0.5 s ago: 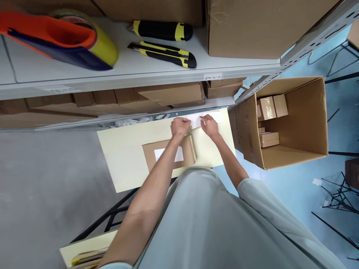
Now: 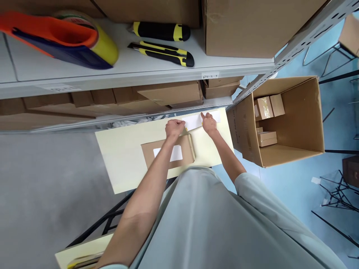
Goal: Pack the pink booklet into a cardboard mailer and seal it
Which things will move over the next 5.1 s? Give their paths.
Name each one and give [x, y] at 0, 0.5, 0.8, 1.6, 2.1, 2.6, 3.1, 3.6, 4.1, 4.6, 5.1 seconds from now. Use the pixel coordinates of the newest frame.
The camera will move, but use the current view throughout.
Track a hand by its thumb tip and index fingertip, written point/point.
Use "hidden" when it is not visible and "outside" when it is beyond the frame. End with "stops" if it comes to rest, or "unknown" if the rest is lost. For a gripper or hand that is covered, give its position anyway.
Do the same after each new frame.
white adhesive label with yellow corner: [193, 122] [194, 121] [194, 121] [182, 163] [187, 166] [176, 174] [173, 182] [162, 192] [151, 203] [142, 189] [113, 182]
label backing paper: hidden hidden hidden hidden hidden hidden hidden hidden hidden [126, 196] [23, 184]
left hand: [183, 124]/[184, 124] [185, 122]/[187, 124] [186, 124]/[188, 126] [169, 168]/[166, 172] [167, 186]/[170, 181] [169, 199]/[175, 183] [175, 213]/[176, 202] [175, 209]/[175, 204] [164, 213]/[166, 212] [116, 200]/[120, 199] [24, 191]/[26, 188]
right hand: [206, 121]/[202, 113] [207, 121]/[203, 113] [206, 120]/[203, 113] [197, 144]/[195, 148] [198, 166]/[204, 163] [183, 193]/[192, 185] [178, 204]/[190, 192] [176, 195]/[183, 176] [160, 215]/[165, 211] [158, 185]/[161, 187] [121, 186]/[128, 189]

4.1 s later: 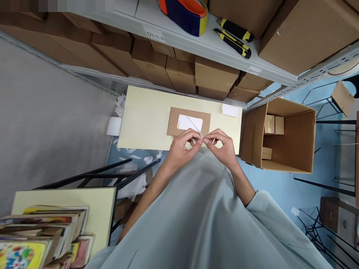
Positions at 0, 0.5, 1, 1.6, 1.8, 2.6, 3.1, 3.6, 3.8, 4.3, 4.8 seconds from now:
white adhesive label with yellow corner: [196, 129] [178, 128] [157, 115] [171, 111] [179, 109] [197, 121] [197, 128] [189, 136] [192, 131] [189, 124] [188, 124]
label backing paper: hidden [163, 129] [69, 94] hidden hidden hidden hidden hidden hidden hidden hidden
left hand: [203, 140]/[201, 143] [151, 131]/[153, 132] [67, 100]/[68, 99] [113, 88]/[119, 89] [161, 110]/[170, 116] [193, 124]/[189, 126] [194, 131]/[191, 126] [190, 139]/[188, 142] [193, 136]/[190, 141] [191, 128]/[190, 131] [188, 128]/[190, 130]
right hand: [202, 139]/[202, 141] [194, 127]/[195, 131] [167, 117]/[169, 122] [180, 118]/[181, 122] [186, 120]/[184, 124] [211, 126]/[211, 124] [207, 134]/[207, 137] [201, 136]/[200, 139] [200, 126]/[200, 127] [196, 116]/[194, 119] [195, 116]/[194, 120]

